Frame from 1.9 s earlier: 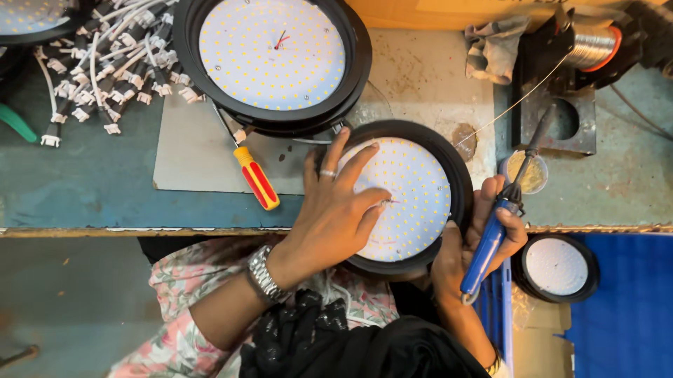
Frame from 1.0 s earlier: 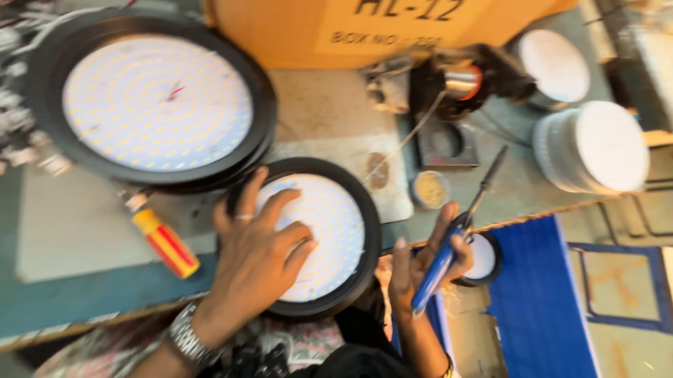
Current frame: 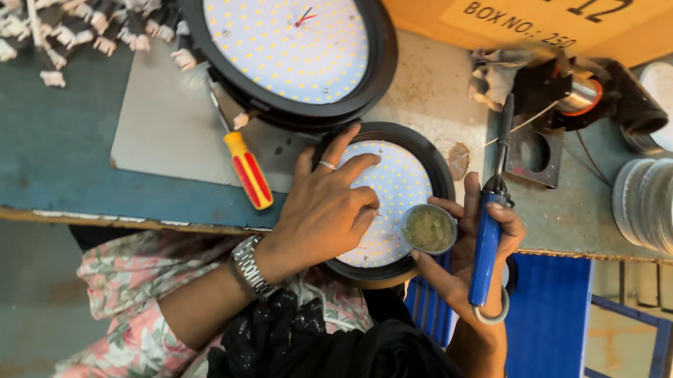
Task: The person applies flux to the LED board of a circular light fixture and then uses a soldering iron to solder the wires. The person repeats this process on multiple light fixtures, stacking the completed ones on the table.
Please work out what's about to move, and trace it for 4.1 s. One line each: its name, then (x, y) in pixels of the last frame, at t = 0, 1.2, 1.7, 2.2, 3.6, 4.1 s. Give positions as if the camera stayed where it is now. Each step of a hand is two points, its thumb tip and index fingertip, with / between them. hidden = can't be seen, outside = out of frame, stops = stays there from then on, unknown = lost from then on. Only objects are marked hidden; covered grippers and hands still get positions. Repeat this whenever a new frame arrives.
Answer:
blue-handled soldering iron: (492, 205) (467, 191) (464, 192) (467, 194) (499, 243) (485, 229)
small round cup of yellow flux: (429, 229) (406, 224) (403, 226) (408, 228) (494, 204) (494, 204)
round black LED light fixture: (379, 205) (378, 203) (378, 204) (379, 205) (344, 203) (339, 192)
left hand: (371, 218)/(368, 212) (375, 211)/(368, 207) (375, 211)/(369, 208) (377, 212)/(368, 208) (335, 212)/(335, 207) (325, 206)/(336, 205)
right hand: (414, 255)/(488, 209) (405, 249)/(456, 195) (402, 251)/(455, 196) (408, 252)/(462, 195) (489, 248)/(508, 228) (479, 249)/(489, 219)

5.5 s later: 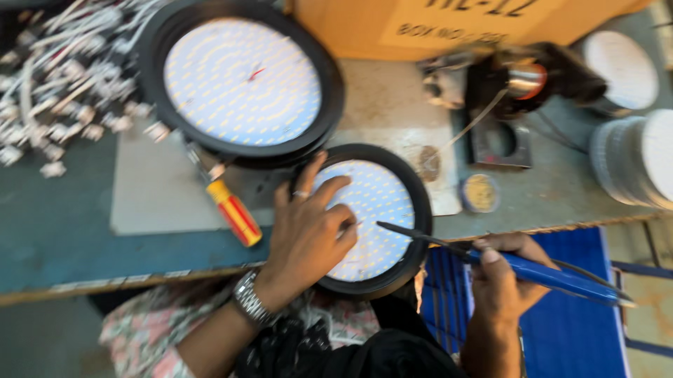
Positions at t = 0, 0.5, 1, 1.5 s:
blue-handled soldering iron: (494, 258) (476, 246) (478, 246) (473, 243)
right hand: (491, 252)/(487, 247) (475, 240)/(469, 238) (478, 239)/(472, 237) (472, 236)/(467, 234)

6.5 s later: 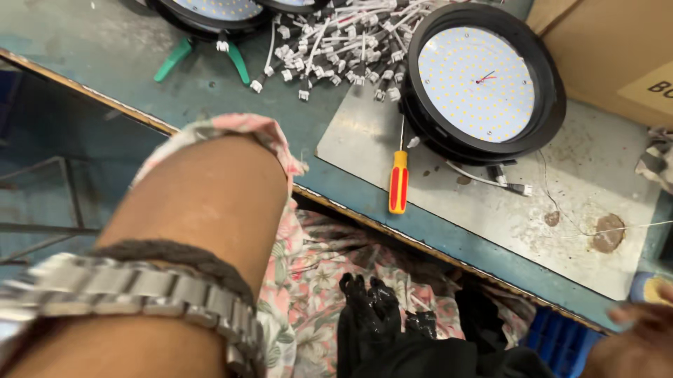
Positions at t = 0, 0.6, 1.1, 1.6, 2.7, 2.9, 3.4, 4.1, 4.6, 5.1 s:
blue-handled soldering iron: hidden (502, 138) (497, 137) (553, 326) (553, 342) (557, 336) (571, 342) (627, 371) outside outside
small round cup of yellow flux: (654, 291) (654, 291) (654, 291) (654, 291) (654, 291) (654, 291) (654, 291) (654, 291) (654, 291) (665, 322)
round black LED light fixture: (476, 83) (476, 83) (478, 86) (486, 225) (490, 247) (491, 248) (481, 249) (475, 249) (463, 252) (481, 256)
right hand: outside/(664, 306) (447, 160)/(485, 133) (467, 160)/(478, 141) (513, 329)/(528, 330) (469, 329)/(538, 341) (471, 327)/(542, 337) (477, 330)/(548, 339) (532, 346)/(606, 367) (598, 302)/outside (615, 325)/outside

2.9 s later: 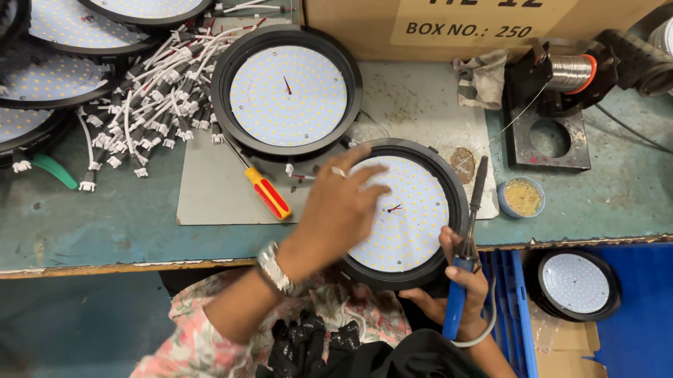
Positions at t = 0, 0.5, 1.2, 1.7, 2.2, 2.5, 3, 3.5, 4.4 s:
blue-handled soldering iron: (464, 262) (473, 262) (520, 262) (568, 208) (602, 211) (498, 203) (462, 185) (454, 187) (453, 186)
small round cup of yellow flux: (522, 197) (522, 197) (522, 197) (522, 197) (521, 209) (441, 223) (418, 218) stops
round black LED light fixture: (391, 213) (387, 218) (382, 221) (371, 230) (387, 225) (391, 223) (395, 220) stops
left hand: (371, 200)/(383, 191) (377, 212)/(374, 208) (376, 213)/(370, 204) (378, 233)/(377, 231) (381, 227)/(373, 229) (380, 226)/(381, 226) (385, 222)/(384, 219) (387, 222)/(384, 215) (388, 221)/(383, 214)
right hand: (403, 292)/(451, 270) (406, 292)/(455, 270) (450, 282)/(506, 268) (489, 214)/(553, 202) (498, 229)/(580, 212) (439, 249)/(484, 211) (426, 245)/(448, 191) (425, 244)/(441, 197) (426, 246)/(441, 194)

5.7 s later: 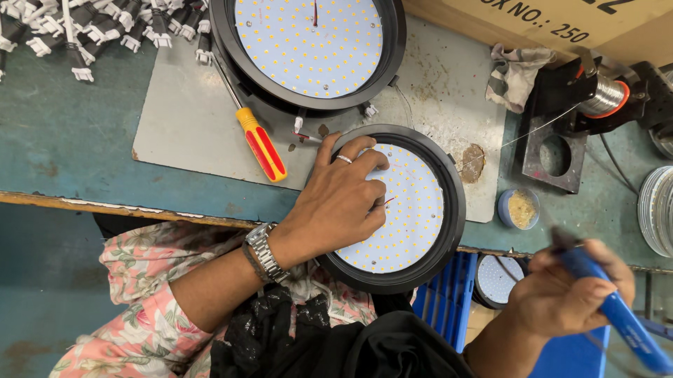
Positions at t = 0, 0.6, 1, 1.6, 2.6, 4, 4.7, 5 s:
blue-handled soldering iron: (589, 273) (512, 239) (508, 242) (532, 247) (490, 260) (477, 179) (470, 184) (553, 235)
round black LED light fixture: (384, 208) (383, 207) (383, 208) (382, 210) (388, 192) (368, 207) (362, 207) (350, 209)
left hand: (379, 205)/(371, 199) (379, 204)/(371, 201) (379, 204)/(372, 199) (379, 207)/(372, 201) (353, 237)/(331, 190) (333, 194)/(344, 194) (361, 214)/(352, 202) (350, 206)/(339, 201)
right hand: (594, 278)/(602, 255) (510, 227)/(506, 229) (506, 227)/(500, 229) (546, 238)/(533, 234) (437, 258)/(488, 264) (431, 205)/(470, 179) (429, 197)/(464, 175) (478, 218)/(543, 223)

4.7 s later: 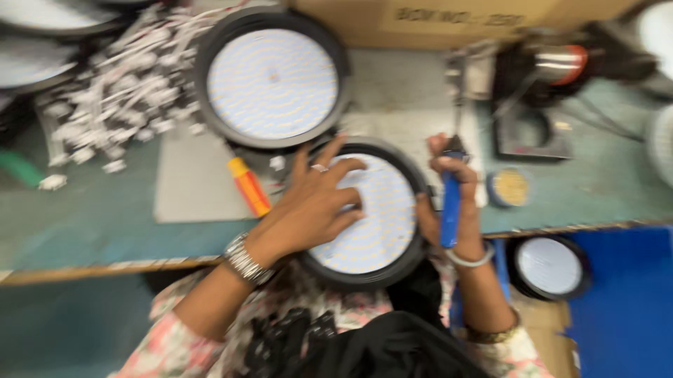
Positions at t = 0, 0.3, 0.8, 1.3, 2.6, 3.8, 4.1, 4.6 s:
blue-handled soldering iron: (453, 168) (551, 196) (580, 195) (449, 182) (436, 184) (442, 183) (479, 184) (575, 181)
small round cup of yellow flux: (509, 188) (509, 188) (519, 188) (404, 205) (392, 205) (392, 210) (419, 204) (516, 176)
left hand: (360, 220)/(350, 211) (348, 215)/(339, 213) (353, 216)/(356, 213) (363, 209)/(361, 206) (360, 209)/(357, 207) (355, 204)/(353, 206) (356, 206)/(353, 207) (351, 208)/(351, 212)
right hand: (423, 191)/(442, 161) (476, 199)/(535, 187) (495, 200)/(568, 185) (403, 230)/(434, 190) (393, 227)/(418, 193) (395, 232)/(429, 189) (419, 227)/(467, 190) (500, 183)/(565, 172)

